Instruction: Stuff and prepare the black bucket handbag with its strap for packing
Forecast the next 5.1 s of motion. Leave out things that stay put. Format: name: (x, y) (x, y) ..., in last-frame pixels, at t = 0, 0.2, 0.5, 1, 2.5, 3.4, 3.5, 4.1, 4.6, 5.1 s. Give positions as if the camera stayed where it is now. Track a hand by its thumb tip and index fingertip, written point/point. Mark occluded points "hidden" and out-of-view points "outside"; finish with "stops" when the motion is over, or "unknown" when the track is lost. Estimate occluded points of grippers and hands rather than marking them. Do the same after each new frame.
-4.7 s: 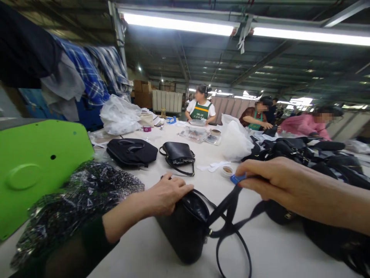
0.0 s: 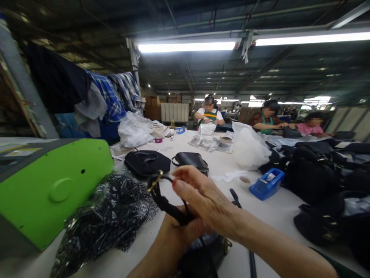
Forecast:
black bucket handbag with strap: (202, 253) (197, 246) (200, 241) (198, 238) (197, 230) (195, 236) (195, 236) (193, 233) (199, 232) (199, 237)
right hand: (173, 183)/(171, 180) (186, 228)/(182, 190) (219, 236)/(198, 204) (308, 194)/(292, 187) (170, 146)/(165, 149) (150, 164)/(147, 166) (146, 163)/(145, 164) (165, 165)/(164, 163) (176, 167)/(173, 159) (166, 203)/(166, 181)

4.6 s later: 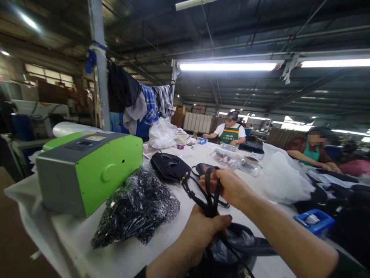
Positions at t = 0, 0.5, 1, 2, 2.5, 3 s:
black bucket handbag with strap: (230, 252) (230, 256) (230, 264) (230, 259) (230, 261) (230, 265)
left hand: (230, 217)/(222, 221) (232, 234)/(229, 213) (231, 224)/(232, 214) (227, 216)/(224, 221) (228, 220)/(224, 230) (236, 237)/(234, 228)
right hand: (209, 178)/(207, 169) (201, 210)/(199, 189) (212, 184)/(217, 186) (218, 184)/(213, 183) (220, 184)/(212, 185) (221, 178)/(218, 192)

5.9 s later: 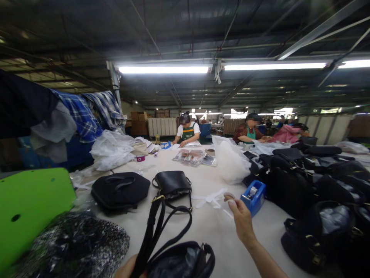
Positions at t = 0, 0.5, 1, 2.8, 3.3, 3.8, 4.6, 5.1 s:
white paper strip: (228, 208) (227, 215) hidden (135, 268) outside (138, 274) (139, 274) (138, 271)
right hand: (228, 198)/(227, 200) (219, 205)/(218, 199) (138, 264)/(146, 267) unknown

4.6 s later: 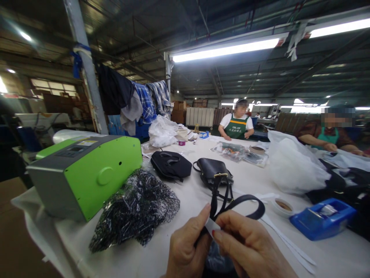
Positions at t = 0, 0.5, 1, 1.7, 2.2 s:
black bucket handbag with strap: (217, 263) (220, 261) (223, 254) (220, 253) (227, 256)
white paper strip: (212, 227) (213, 225) (208, 221) (215, 236) (217, 233)
left hand: (207, 234)/(209, 206) (208, 233)/(215, 207) (203, 238)/(208, 218) (210, 236)/(213, 242) (217, 231)/(215, 243)
right hand: (212, 227)/(217, 243) (219, 223)/(216, 223) unknown

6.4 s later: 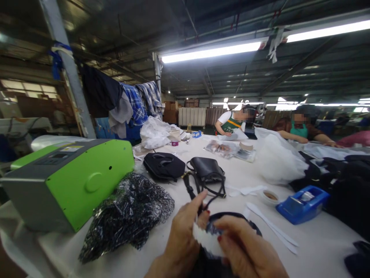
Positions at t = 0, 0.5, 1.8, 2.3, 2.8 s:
black bucket handbag with strap: (223, 251) (217, 254) (223, 276) (215, 266) (218, 267)
white paper strip: (207, 240) (182, 239) (218, 244) (230, 276) (232, 261)
left hand: (204, 213)/(206, 193) (203, 218)/(194, 189) (228, 240)/(233, 234) (211, 257)/(213, 262) (217, 254)/(221, 254)
right hand: (221, 237)/(212, 231) (224, 235)/(219, 247) (226, 252)/(230, 267) (233, 248)/(245, 274) (234, 244)/(240, 266)

